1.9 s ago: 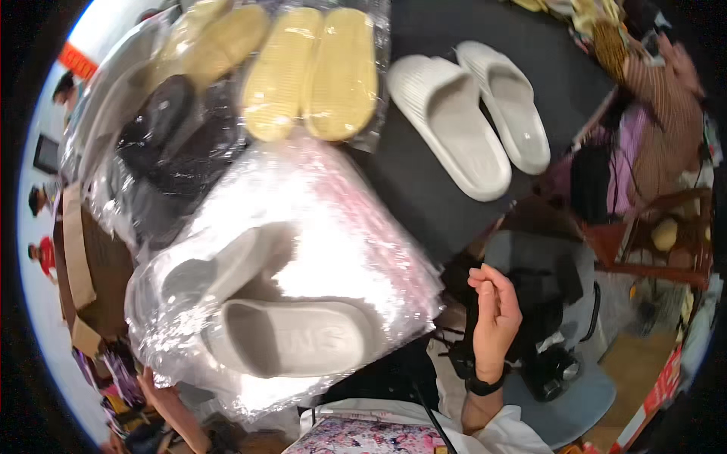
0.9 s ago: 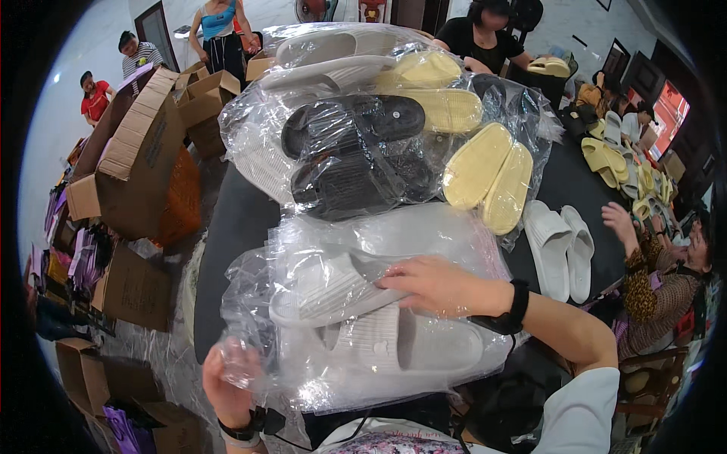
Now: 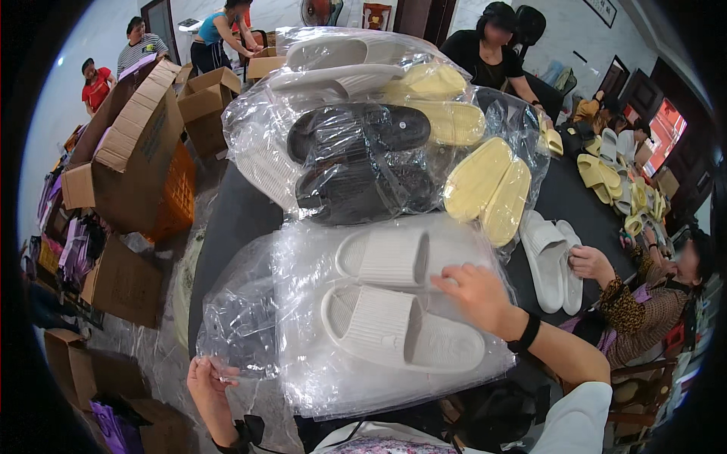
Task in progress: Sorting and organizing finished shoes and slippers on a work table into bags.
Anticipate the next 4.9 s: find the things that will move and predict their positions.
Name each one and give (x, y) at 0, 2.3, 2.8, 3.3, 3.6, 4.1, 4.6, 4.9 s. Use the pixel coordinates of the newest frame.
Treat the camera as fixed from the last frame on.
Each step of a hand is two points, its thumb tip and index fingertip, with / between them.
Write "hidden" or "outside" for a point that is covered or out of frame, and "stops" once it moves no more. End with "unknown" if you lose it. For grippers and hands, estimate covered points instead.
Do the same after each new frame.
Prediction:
pair of light grey slippers: (398, 297) (421, 329) (460, 300) (477, 263) (421, 287) (376, 312) (383, 277) (362, 329)
clear plastic bag: (278, 312) (374, 312) (379, 317) (385, 314) stops
left hand: (201, 357)/(209, 366) (310, 234)/(300, 250) (269, 227)/(270, 241) (332, 388)/(324, 347) (337, 401)/(331, 364) (323, 399)/(308, 367) (310, 386)/(301, 354) (315, 373)/(307, 341)
right hand: (454, 296)/(437, 280) (434, 334)/(432, 326) (488, 307)/(476, 289) (491, 264)/(483, 247) (433, 286)/(422, 268) (407, 317)/(387, 309) (399, 283)/(398, 273) (379, 329)/(378, 317)

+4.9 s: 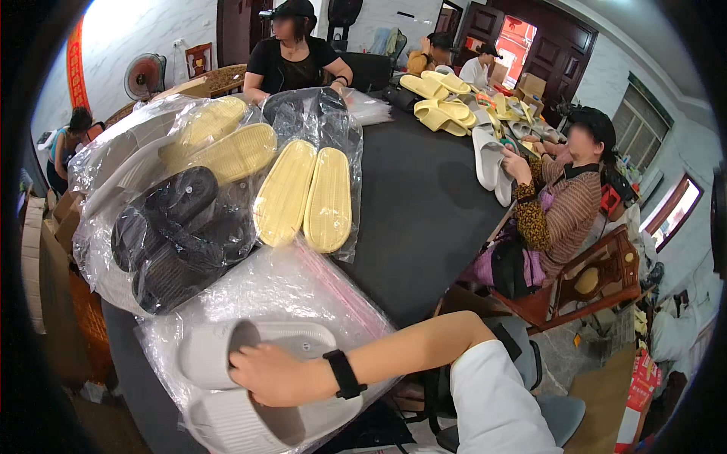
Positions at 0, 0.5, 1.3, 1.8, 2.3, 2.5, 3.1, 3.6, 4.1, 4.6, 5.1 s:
pair of light grey slippers: (259, 386) (292, 316) (295, 318) (295, 318) (295, 318) (290, 314) (291, 290) (261, 348) (411, 211) (466, 171) (466, 171)
left hand: (251, 440)/(222, 417) (258, 428)/(215, 405) (250, 432)/(209, 409) (261, 432)/(214, 411) (263, 432)/(217, 412) (266, 431)/(221, 410) (267, 431)/(222, 407) (283, 437)/(229, 413) (274, 435)/(217, 409) (263, 439)/(215, 409) (260, 440)/(213, 410)
right hand: (257, 385)/(249, 376) (307, 319)/(298, 290) (416, 375)/(409, 378) (446, 346)/(437, 355) (348, 357)/(335, 318) (297, 348)/(291, 299) (288, 289)/(294, 280) (278, 349)/(270, 344) (417, 205)/(424, 201) (313, 376)/(302, 345) (315, 369)/(307, 345)

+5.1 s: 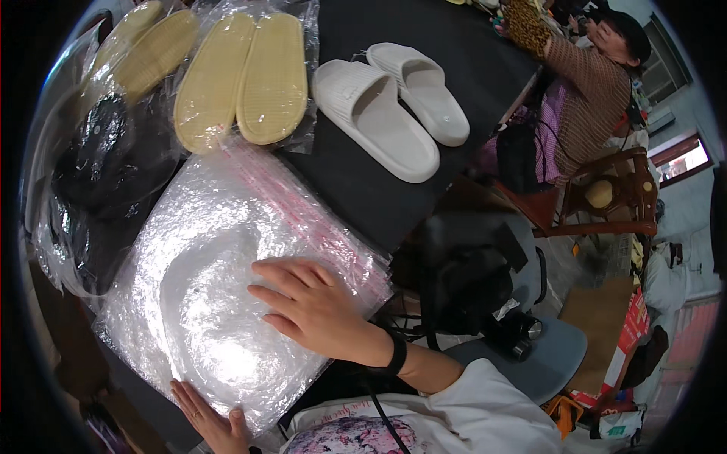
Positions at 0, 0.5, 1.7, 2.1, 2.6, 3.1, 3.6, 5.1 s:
right hand: (271, 320)/(255, 290) (279, 316)/(260, 289) (282, 313)/(264, 286) (280, 314)/(264, 285) (278, 313)/(261, 287) (362, 284)/(353, 259) (488, 299)/(492, 290) (468, 306)/(476, 297)

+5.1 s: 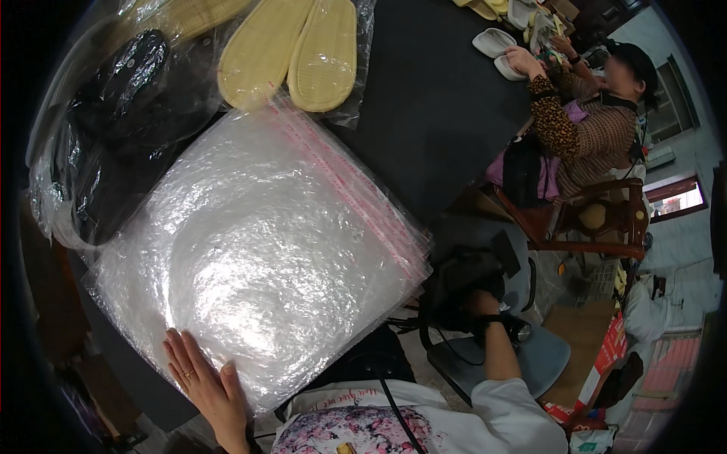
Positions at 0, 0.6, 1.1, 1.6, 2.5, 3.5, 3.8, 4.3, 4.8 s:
bagged pair of yellow slippers: (290, 51) (290, 51) (290, 51) (288, 50) outside (169, 300) (195, 293) (185, 300) (184, 295)
bagged pair of grey slippers: (62, 96) (62, 96) (62, 96) (62, 96) (62, 96) (62, 96) (62, 96) (62, 96) outside
bagged pair of black slippers: (136, 125) (136, 125) (136, 125) (136, 125) (136, 125) (136, 125) (136, 125) (136, 125) (203, 82)
right hand: (461, 304)/(469, 297) (473, 304)/(475, 302) (494, 181)/(498, 177) (345, 61)/(344, 71) outside (155, 148)/(136, 122) (256, 40)/(259, 33) unknown

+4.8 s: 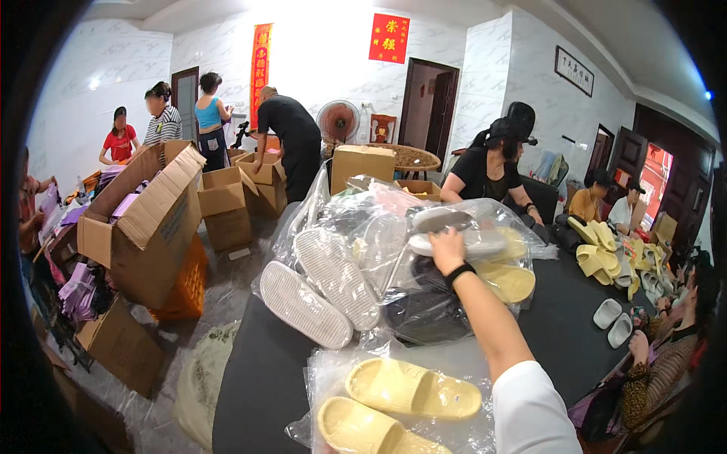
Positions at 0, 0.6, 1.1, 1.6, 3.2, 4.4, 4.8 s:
clear plastic bag: (424, 410) (424, 410) (438, 405) (430, 406) (602, 345) (478, 385) (421, 419)
bagged pair of yellow slippers: (395, 414) (380, 420) (373, 420) (365, 425) (401, 420) (337, 262) (337, 262)
bagged pair of grey slippers: (457, 233) (496, 235) stops
bagged pair of black slippers: (429, 301) (442, 303) (468, 303) stops
left hand: outside/(372, 446) outside outside (277, 452)/(283, 435) (354, 449)/(369, 450) (376, 396)/(375, 393) (340, 374)/(341, 362)
right hand: (435, 245)/(432, 237) (453, 289)/(450, 268) (514, 422)/(520, 406) (513, 432)/(521, 414) (590, 376)/(576, 374) outside/(496, 425) outside

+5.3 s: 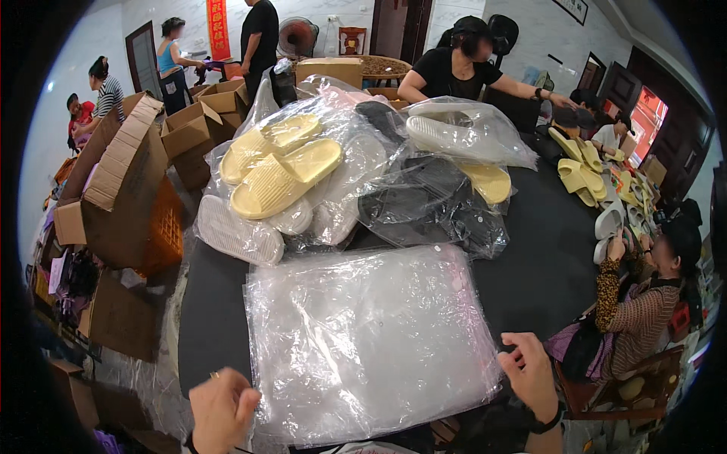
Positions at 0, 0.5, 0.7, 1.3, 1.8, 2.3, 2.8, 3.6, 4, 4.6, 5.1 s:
left hand: (258, 389)/(250, 380) (279, 405)/(274, 420) (277, 414)/(267, 421) (315, 401)/(289, 366) (326, 398)/(299, 361) (342, 403)/(303, 365) (345, 406)/(300, 364) (264, 280)/(259, 280) (249, 274)/(246, 272) (271, 374)/(267, 344) (255, 339)/(254, 336)
right hand: (503, 358)/(509, 343) (502, 340)/(506, 340) (497, 346)/(503, 344) (511, 334)/(515, 296) (403, 244)/(396, 219) (416, 272)/(408, 266) (431, 262)/(429, 249) (395, 399)/(386, 370) (386, 403)/(379, 370) (392, 407)/(388, 373) (382, 399)/(381, 359)

